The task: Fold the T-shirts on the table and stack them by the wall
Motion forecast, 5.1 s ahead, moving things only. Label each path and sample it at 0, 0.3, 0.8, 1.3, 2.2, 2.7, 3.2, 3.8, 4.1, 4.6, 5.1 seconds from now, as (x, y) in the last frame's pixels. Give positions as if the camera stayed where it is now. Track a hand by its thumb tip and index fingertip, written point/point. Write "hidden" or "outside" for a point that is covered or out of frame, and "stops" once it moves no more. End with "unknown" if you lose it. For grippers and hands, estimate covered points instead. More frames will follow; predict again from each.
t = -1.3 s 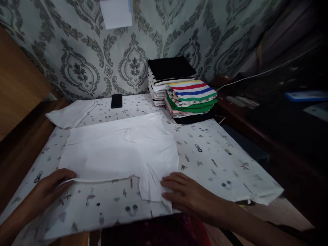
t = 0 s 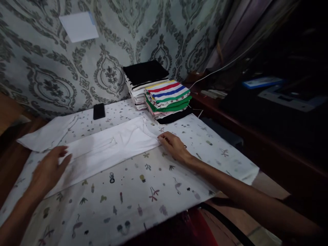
plain white T-shirt: (105, 152) (104, 152) (114, 146) (107, 146) (109, 148) (99, 151) (99, 151) (99, 151) (99, 151) (101, 151) (106, 147)
left hand: (70, 155)/(67, 150) (128, 128)/(126, 128) (126, 123)/(124, 125) (126, 126)/(122, 128) (136, 136)/(136, 129) (113, 139)/(113, 131) (122, 148)/(120, 137) (45, 169)/(43, 161) (38, 182)/(37, 177) (34, 176)/(36, 177) (43, 165)/(41, 166)
right hand: (160, 137)/(158, 141) (160, 148)/(159, 145) (162, 142)/(161, 145) (162, 142)/(162, 145) (167, 141)/(161, 141) (128, 132)/(123, 130) (125, 135)/(123, 129) (124, 135)/(122, 130) (94, 165)/(88, 159) (88, 177)/(82, 169) (84, 162)/(84, 155)

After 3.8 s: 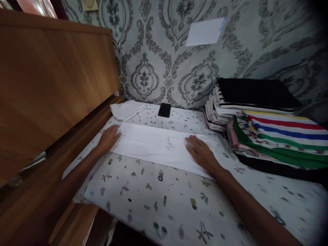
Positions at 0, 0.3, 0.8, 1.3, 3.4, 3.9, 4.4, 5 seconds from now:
plain white T-shirt: (161, 146) (161, 146) (163, 147) (166, 146) (184, 148) (181, 149) stops
left hand: (121, 133)/(120, 127) (116, 139)/(115, 135) (114, 133)/(113, 134) (119, 129)/(116, 129) (172, 139)/(169, 132) (152, 124)/(155, 124) (156, 126)/(154, 125) (152, 123)/(152, 124)
right hand: (188, 146)/(186, 139) (155, 155)/(150, 146) (145, 161)/(142, 151) (146, 146)/(146, 140) (184, 125)/(173, 124) (165, 137)/(167, 130) stops

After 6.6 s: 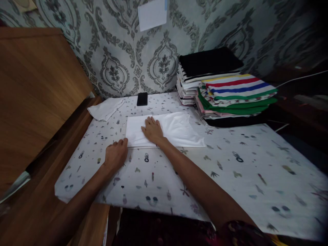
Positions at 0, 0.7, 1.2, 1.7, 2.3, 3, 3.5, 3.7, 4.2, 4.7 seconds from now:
plain white T-shirt: (162, 131) (161, 132) (162, 132) (162, 132) (162, 130) (177, 127) (179, 126) (180, 127) (180, 129) (177, 130)
left hand: (122, 147)/(125, 145) (126, 146)/(125, 140) (125, 148)/(124, 142) (121, 143)/(120, 140) (133, 128)/(129, 128) (171, 119)/(169, 114) (189, 123)/(186, 116) (191, 122)/(188, 115) (196, 131)/(192, 122) (185, 111)/(184, 109)
right hand: (142, 126)/(145, 120) (134, 147)/(130, 144) (136, 143)/(134, 144) (136, 142)/(134, 144) (152, 114)/(147, 113) unknown

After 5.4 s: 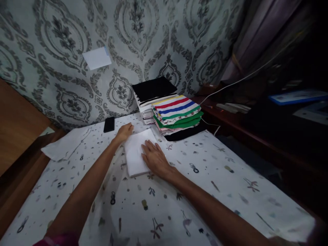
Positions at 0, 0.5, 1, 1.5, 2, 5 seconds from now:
left hand: (134, 127)/(134, 131) (131, 134)/(130, 139) (126, 158)/(123, 162) (127, 180)/(126, 182) (135, 167)/(138, 164) (80, 144)/(81, 142)

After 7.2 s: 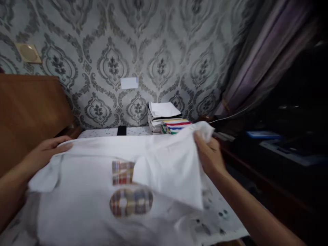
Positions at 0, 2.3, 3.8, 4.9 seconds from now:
left hand: (74, 142)/(75, 146) (76, 157)/(76, 156) unknown
right hand: (192, 131)/(192, 142) (159, 148)/(158, 144) (184, 220)/(184, 205) outside/(192, 241)

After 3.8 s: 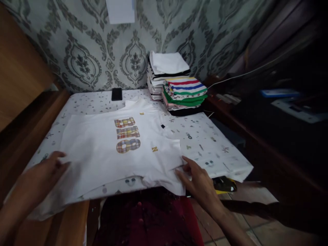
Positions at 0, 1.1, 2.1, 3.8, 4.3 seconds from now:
right hand: (178, 169)/(179, 159) (190, 190)/(183, 183) (182, 138)/(181, 138) (137, 114)/(136, 109) (143, 99)/(144, 95)

